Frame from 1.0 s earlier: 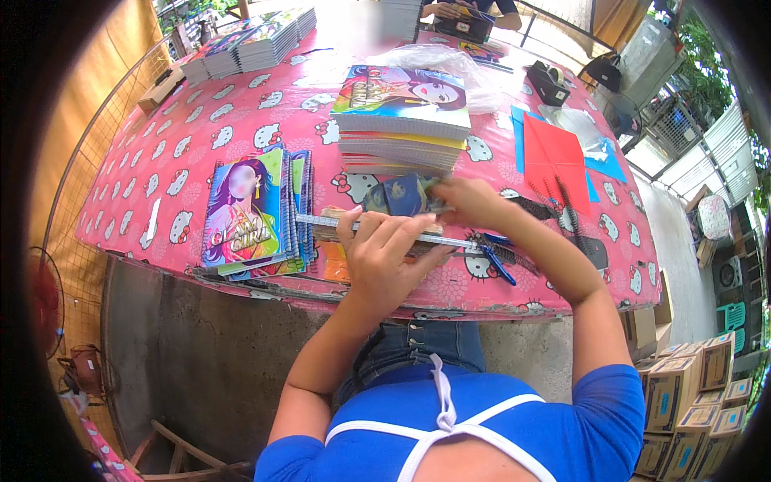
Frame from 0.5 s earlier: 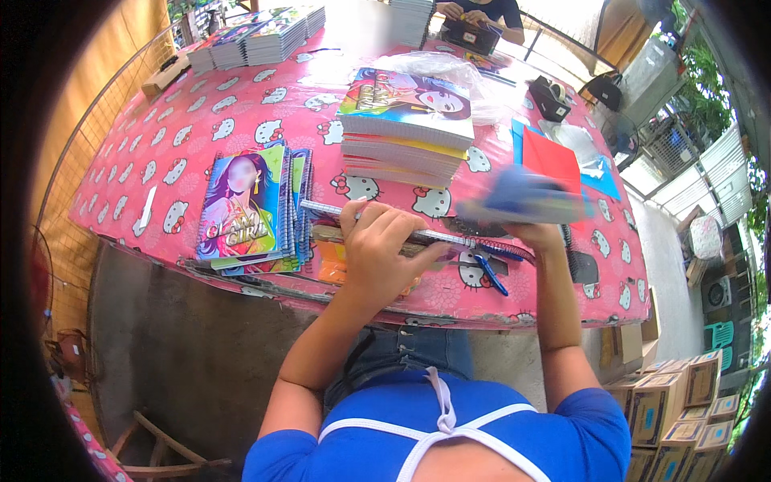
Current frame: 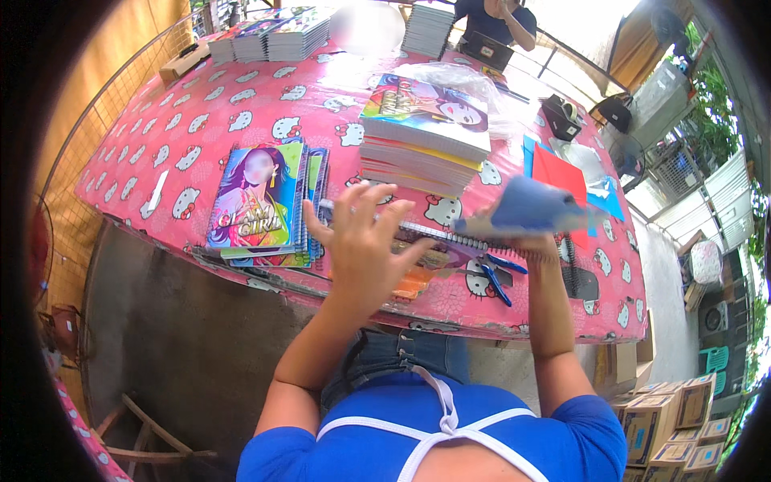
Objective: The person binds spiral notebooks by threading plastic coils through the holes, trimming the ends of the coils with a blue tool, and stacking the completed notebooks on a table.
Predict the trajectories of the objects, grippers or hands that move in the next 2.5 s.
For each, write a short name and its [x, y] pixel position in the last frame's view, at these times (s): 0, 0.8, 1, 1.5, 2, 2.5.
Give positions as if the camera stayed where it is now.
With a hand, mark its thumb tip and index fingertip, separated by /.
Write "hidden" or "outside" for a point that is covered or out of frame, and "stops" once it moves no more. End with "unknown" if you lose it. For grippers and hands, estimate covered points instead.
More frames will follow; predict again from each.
blue slipper-like rubbing pad: [530, 211] [428, 188] [413, 185] [405, 164] [386, 202] [386, 202]
purple spiral notebook: [422, 240] [413, 235] [404, 232] [404, 227] [420, 234] [408, 231]
left hand: [425, 240]/[404, 208] [393, 227]/[362, 198] [375, 219]/[339, 180] [340, 210]/[330, 181] [381, 222]/[367, 210] [380, 227]/[371, 199]
right hand: [476, 222]/[475, 195] [437, 215]/[423, 187] [431, 208]/[417, 175] [407, 193]/[393, 154] [417, 192]/[445, 126] [402, 268]/[420, 222]

